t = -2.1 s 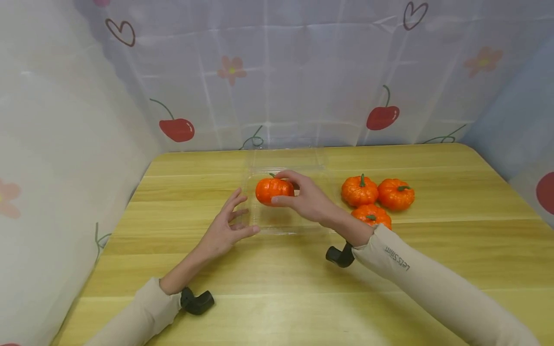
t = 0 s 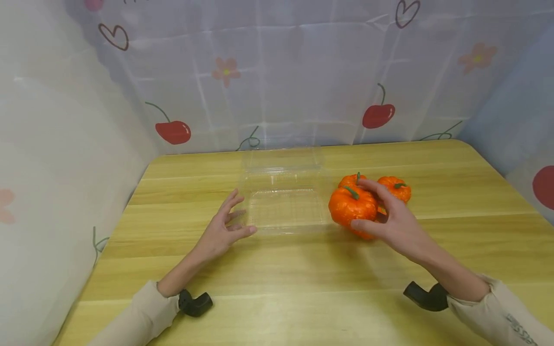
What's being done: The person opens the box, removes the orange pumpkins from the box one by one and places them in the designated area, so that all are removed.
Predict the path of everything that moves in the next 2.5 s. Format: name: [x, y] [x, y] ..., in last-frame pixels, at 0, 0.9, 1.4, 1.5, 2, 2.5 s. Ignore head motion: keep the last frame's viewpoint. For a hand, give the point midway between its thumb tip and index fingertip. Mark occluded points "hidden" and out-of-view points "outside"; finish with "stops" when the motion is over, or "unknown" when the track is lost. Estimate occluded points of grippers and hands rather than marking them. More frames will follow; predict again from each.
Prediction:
small orange pumpkin: [353, 208] [402, 218] [411, 219] [412, 219] [412, 221] [409, 223]
right hand: [356, 200] [403, 213] [414, 215] [414, 216] [414, 218] [410, 219]

